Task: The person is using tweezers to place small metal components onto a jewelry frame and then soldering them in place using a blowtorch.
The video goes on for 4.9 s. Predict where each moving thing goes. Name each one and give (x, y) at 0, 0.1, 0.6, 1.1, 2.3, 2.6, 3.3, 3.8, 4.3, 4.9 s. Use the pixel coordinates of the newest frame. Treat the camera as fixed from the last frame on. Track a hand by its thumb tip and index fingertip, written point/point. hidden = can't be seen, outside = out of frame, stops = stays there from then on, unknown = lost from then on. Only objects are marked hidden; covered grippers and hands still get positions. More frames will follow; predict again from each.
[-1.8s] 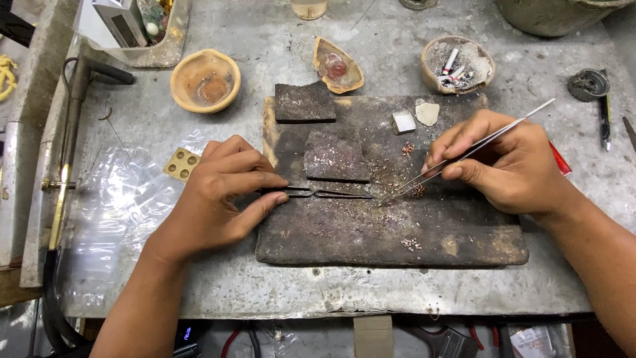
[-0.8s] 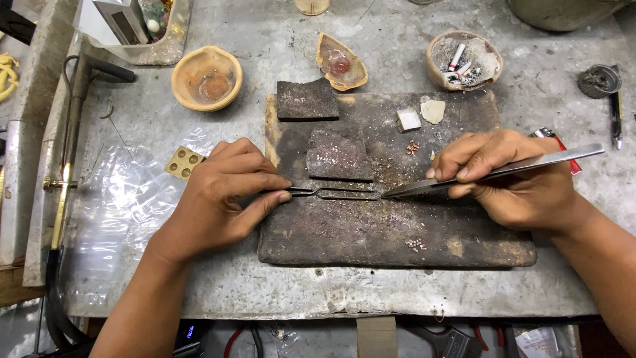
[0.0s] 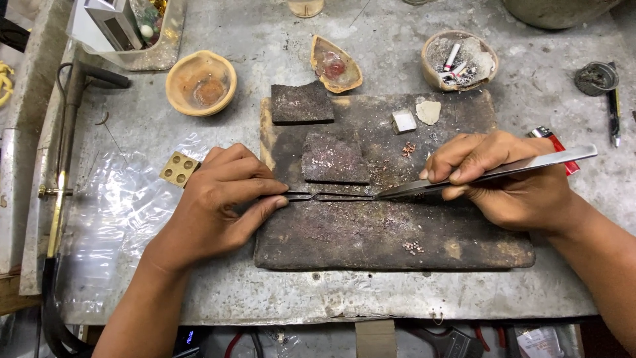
long silver tweezers: (487, 174) (487, 173) (481, 157) (479, 159) (493, 152) (484, 153) (481, 155) (539, 127) (581, 153) outside
brass blowtorch: (64, 171) (64, 171) (64, 171) (64, 171) (64, 171) (64, 171) (64, 171) (64, 171) (65, 169) outside
red lighter: (556, 149) (556, 149) (556, 149) (556, 149) (556, 149) (556, 149) (556, 149) (555, 148) (554, 147) (595, 200)
left hand: (288, 199)/(287, 193) (288, 199)/(287, 193) (289, 200)/(287, 193) (289, 200)/(287, 193) (290, 200)/(287, 195) (289, 198)/(287, 193) (290, 199)/(287, 194) (289, 212)/(285, 178) (74, 207)/(49, 224) outside
right hand: (445, 192)/(462, 181) (444, 192)/(462, 182) (445, 180)/(460, 159) (442, 181)/(456, 160) (442, 181)/(456, 159) (443, 178)/(457, 156) (442, 176)/(457, 158) (569, 106)/(527, 119) (543, 153)/(548, 126) (577, 187)/(576, 127)

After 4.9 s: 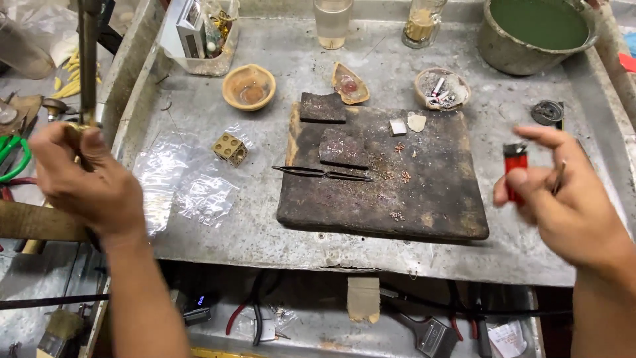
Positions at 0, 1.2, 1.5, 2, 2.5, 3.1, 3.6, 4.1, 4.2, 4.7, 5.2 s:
long silver tweezers: (558, 179) (498, 138) (549, 139) (446, 143) (441, 146) (441, 145) (441, 146) (441, 146) (441, 146) (443, 145) (436, 114)
brass blowtorch: (87, 89) (243, 126) (244, 125) (271, 139) (287, 160) (287, 149) (287, 147) (286, 146) (286, 147) (283, 149) (266, 133)
red lighter: (516, 173) (478, 136) (486, 148) stops
left hand: (88, 129)/(77, 135) (197, 122)/(197, 137) (193, 123)/(202, 141) (213, 132)/(219, 153) (230, 143)/(232, 158) (237, 136)/(231, 153) (238, 133)/(232, 152) (237, 133)/(232, 152) (237, 133)/(232, 152) (233, 134)/(227, 154) (209, 125)/(208, 140)
right hand: (515, 175)/(516, 135) (482, 143)/(494, 143) (583, 83)/(548, 109) (438, 155)/(442, 141) (431, 161)/(434, 146) (431, 158)/(435, 146) (430, 159)/(436, 147) (431, 160)/(437, 148) (430, 160)/(436, 148) (432, 157)/(438, 146) (417, 125)/(428, 115)

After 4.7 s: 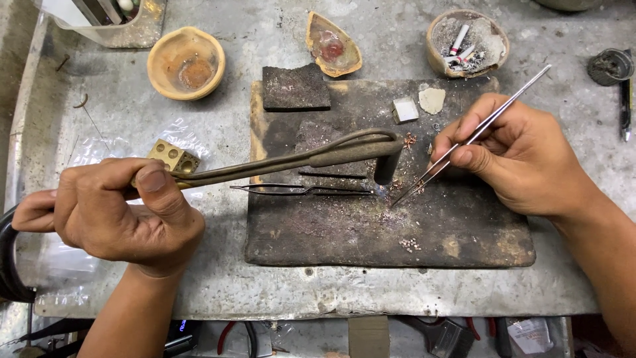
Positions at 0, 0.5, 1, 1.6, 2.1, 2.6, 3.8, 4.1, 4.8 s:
long silver tweezers: (471, 137) (466, 98) (460, 101) (457, 103) stops
brass blowtorch: (235, 172) (205, 154) (214, 155) (202, 162) (207, 163) (204, 162) stops
left hand: (147, 166)/(154, 187) (98, 157)/(116, 173) (122, 161)/(128, 161) (107, 172)/(107, 163) (116, 171)/(117, 163) (107, 173)/(109, 165) (96, 171)/(101, 159) (101, 176)/(103, 157) (97, 178)/(102, 159)
right hand: (454, 156)/(463, 140) (436, 116)/(453, 98) (433, 118)/(452, 100) (429, 120)/(449, 101) stops

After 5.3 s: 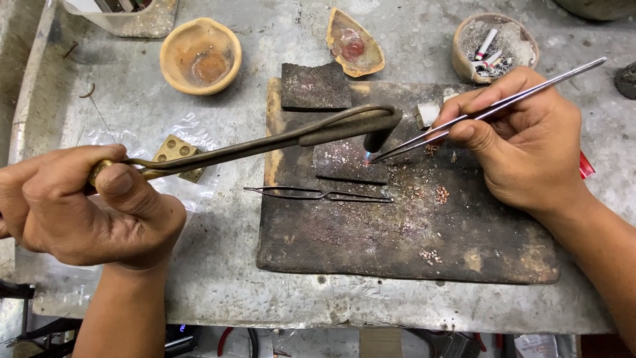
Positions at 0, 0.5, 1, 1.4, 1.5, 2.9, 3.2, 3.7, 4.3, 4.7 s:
long silver tweezers: (488, 111) (510, 130) (517, 135) (516, 135) (516, 136) (510, 137) stops
brass blowtorch: (213, 157) (240, 194) (242, 195) (242, 198) stops
left hand: (105, 171)/(111, 156) (140, 202)/(144, 179) (143, 208)/(141, 187) (149, 210)/(144, 194) (144, 211)/(139, 189) (140, 206)/(154, 192) (134, 218)/(130, 191) (137, 216)/(130, 189) (137, 210)/(150, 196) (138, 215)/(136, 185)
right hand: (455, 129)/(481, 109) (474, 149)/(493, 130) (478, 157)/(501, 139) (475, 156)/(496, 138) (474, 157)/(497, 137) (470, 161)/(490, 142) stops

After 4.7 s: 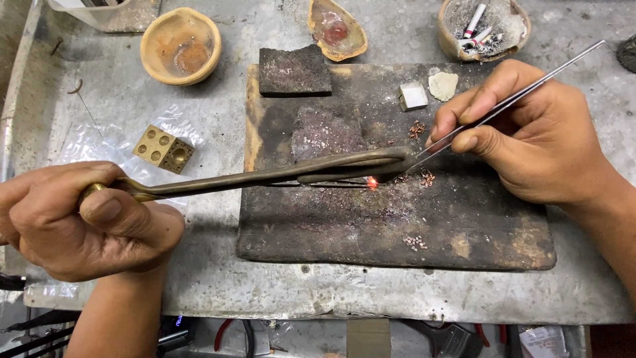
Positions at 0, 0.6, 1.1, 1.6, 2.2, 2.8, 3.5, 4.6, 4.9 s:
brass blowtorch: (212, 184) (208, 179) (197, 166) (212, 180) (219, 185) (215, 185) (206, 168) (214, 180) (216, 181)
left hand: (96, 194)/(105, 169) (92, 189)/(101, 167) (76, 178)/(93, 163) (102, 187)/(119, 176) (110, 191)/(117, 178) (107, 188)/(130, 185) (92, 178)/(106, 163) (105, 188)/(110, 172) (108, 187)/(113, 170)

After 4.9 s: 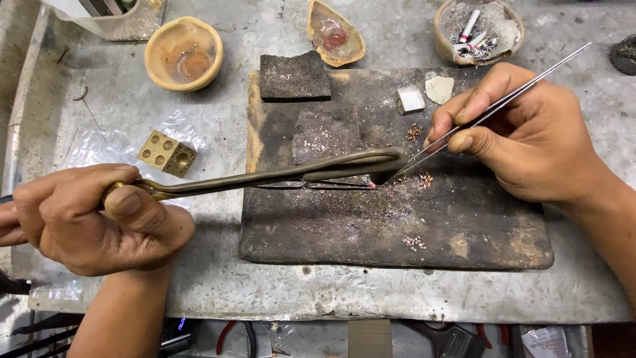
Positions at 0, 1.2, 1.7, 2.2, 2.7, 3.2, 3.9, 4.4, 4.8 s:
brass blowtorch: (219, 184) (220, 183) (219, 182) (220, 184) (216, 182) (220, 187) (212, 180) (191, 168) (217, 189)
left hand: (116, 190)/(119, 174) (120, 189)/(118, 173) (118, 188)/(119, 174) (116, 189)/(120, 173) (113, 188)/(119, 173) (120, 192)/(119, 177) (108, 187)/(128, 183) (65, 185)/(104, 176) (107, 194)/(129, 190)

